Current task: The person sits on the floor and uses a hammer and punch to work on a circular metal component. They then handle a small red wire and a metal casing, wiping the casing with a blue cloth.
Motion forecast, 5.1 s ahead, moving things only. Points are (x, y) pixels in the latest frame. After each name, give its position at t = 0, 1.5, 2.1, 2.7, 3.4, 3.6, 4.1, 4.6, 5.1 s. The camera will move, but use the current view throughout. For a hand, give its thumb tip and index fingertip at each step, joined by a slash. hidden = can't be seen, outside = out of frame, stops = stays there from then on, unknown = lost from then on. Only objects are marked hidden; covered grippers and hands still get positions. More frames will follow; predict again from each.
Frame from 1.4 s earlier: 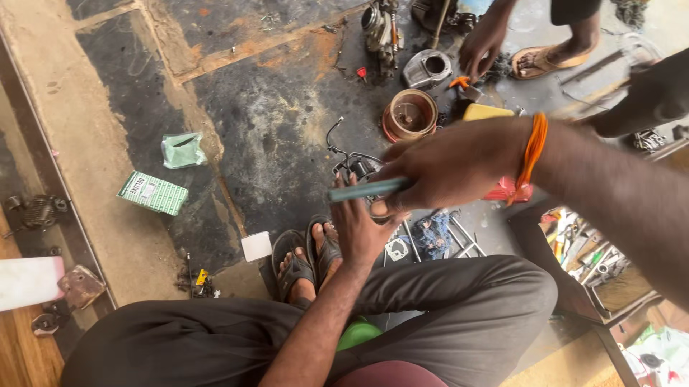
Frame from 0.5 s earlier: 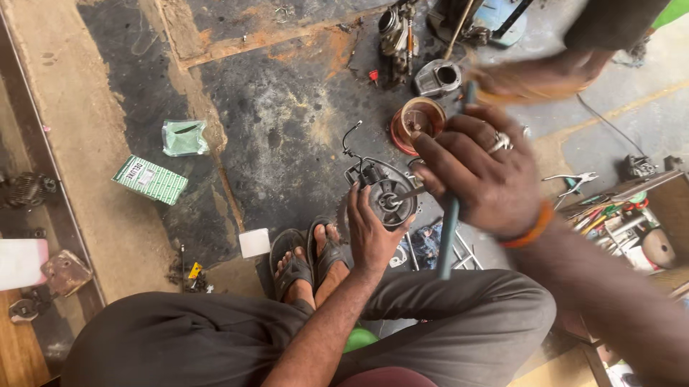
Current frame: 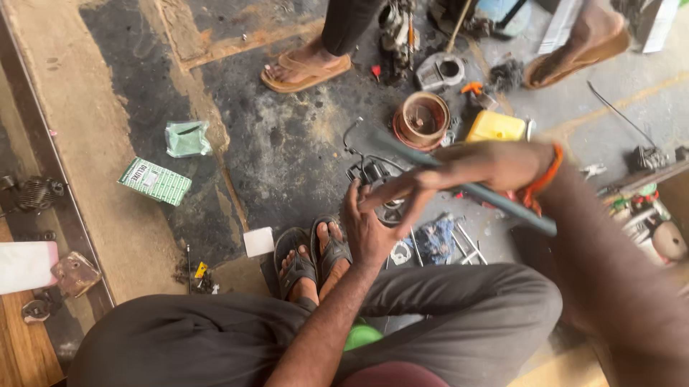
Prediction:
T-handle wrench with teal grip: (463, 186) (447, 176) (430, 170) (419, 153) (437, 169) (445, 151) (465, 159) (430, 131) (454, 165)
right hand: (450, 193)/(388, 186) (393, 172)/(391, 123) (415, 195)/(434, 142) (418, 163)/(438, 124) (430, 169)/(450, 134) (454, 147)/(420, 113) (446, 145)/(465, 132) (463, 175)/(417, 146) (459, 170)/(440, 134)

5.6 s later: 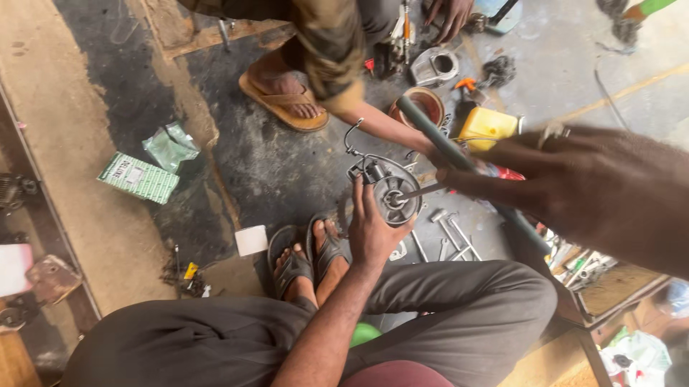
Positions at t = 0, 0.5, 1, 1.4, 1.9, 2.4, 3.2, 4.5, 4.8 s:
T-handle wrench with teal grip: (465, 167) (480, 186) (496, 184) (483, 194) (480, 198) (506, 180) (535, 138) (493, 191) (489, 190)
right hand: (514, 201)/(438, 162) (519, 181)/(467, 170) (449, 205)/(471, 167) (436, 233)/(448, 171) (453, 158)/(462, 159) (517, 137)/(531, 129) (591, 124)/(515, 168) (445, 235)/(458, 182) (455, 236)/(440, 174)

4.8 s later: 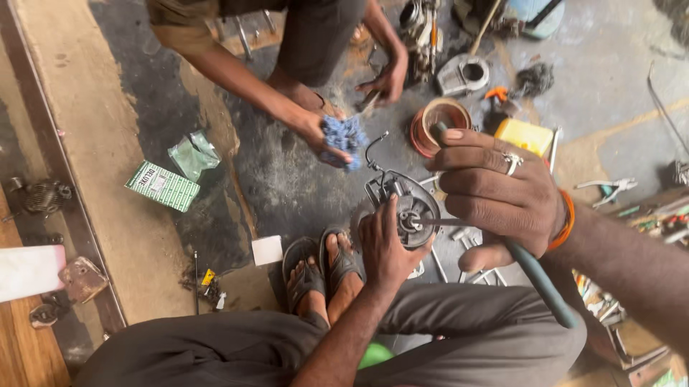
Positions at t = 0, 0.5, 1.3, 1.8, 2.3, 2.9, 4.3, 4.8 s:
T-handle wrench with teal grip: (501, 226) (514, 212) (519, 226) (520, 227) (536, 218) (521, 223) (480, 208) (477, 220)
right hand: (459, 275)/(448, 202) (460, 234)/(463, 145) (458, 237)/(507, 189) (475, 206)/(507, 195) (506, 224)/(507, 148) (458, 219)/(510, 183) (479, 252)/(472, 242) (467, 262)/(461, 246)

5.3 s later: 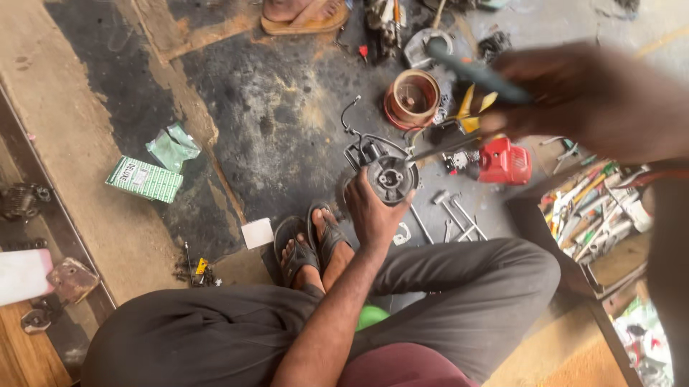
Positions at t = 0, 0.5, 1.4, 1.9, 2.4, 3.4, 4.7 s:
T-handle wrench with teal grip: (495, 88) (646, 240) hidden hidden hidden hidden hidden
metal engine casing with round flywheel: (385, 172) (383, 169) (378, 169) (378, 169) (378, 169) (384, 165) (364, 193)
left hand: (413, 191)/(365, 164) (393, 184)/(351, 162) (262, 147)/(261, 157) (392, 279)/(354, 260) (366, 239)/(352, 235) (325, 228)/(311, 221) (243, 210)/(231, 218)
right hand: (500, 136)/(493, 121) (658, 202)/(632, 214) (539, 220)/(520, 220) (492, 233)/(506, 220) (451, 261)/(490, 241) (361, 191)/(412, 125) (480, 252)/(512, 233)

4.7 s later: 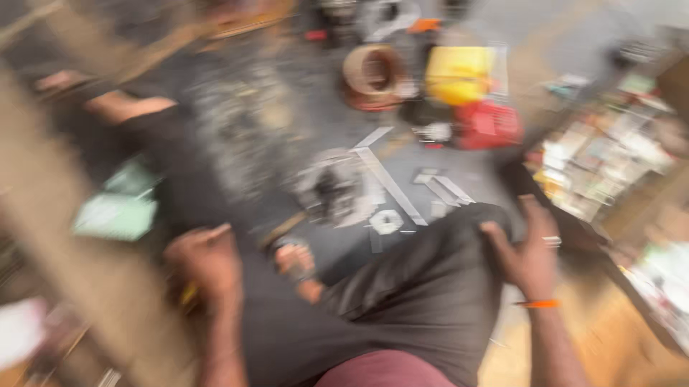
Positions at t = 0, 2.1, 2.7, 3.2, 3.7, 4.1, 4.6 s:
small white plastic packet: hidden (663, 280) (683, 286) (653, 226) (343, 261) (323, 269) (305, 262)
short red wire with connectors: hidden hidden hidden hidden (352, 267) (336, 269) (314, 271)
right hand: (478, 229)/(511, 202) (656, 278)/(668, 283) outside (677, 251)/(688, 259) (383, 226)/(389, 220) (383, 225)/(384, 225) (531, 263)/(537, 262)

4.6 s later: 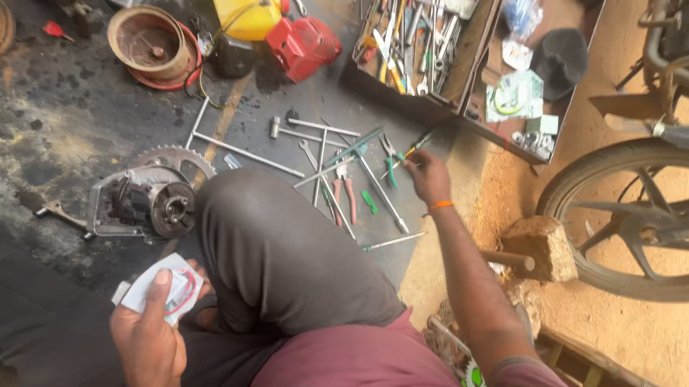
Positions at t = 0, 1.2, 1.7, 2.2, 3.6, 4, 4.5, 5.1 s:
small white plastic packet: (165, 288) (222, 232) (208, 224) (245, 233) (205, 226) (216, 222) (169, 210) outside
small green cutter: (368, 201) (368, 132) (217, 216) hidden (239, 184) stops
short red wire with connectors: (183, 290) (218, 247) hidden hidden hidden (188, 232) outside (160, 256)
white corner scrap of packet: hidden hidden hidden hidden (63, 234) (94, 233) stops
left hand: (163, 275)/(178, 264) (197, 236)/(214, 223) (193, 230)/(185, 209) (221, 230)/(220, 215) (28, 256)/outside (168, 258)/(163, 251) (3, 337)/(14, 326) (112, 282)/(138, 268)
right hand: (398, 157)/(404, 153) (357, 141)/(362, 137) (223, 226)/(214, 209) (247, 124)/(253, 119) (181, 259)/(171, 250) (205, 243)/(210, 231) (126, 228)/(129, 209) (193, 219)/(189, 221)

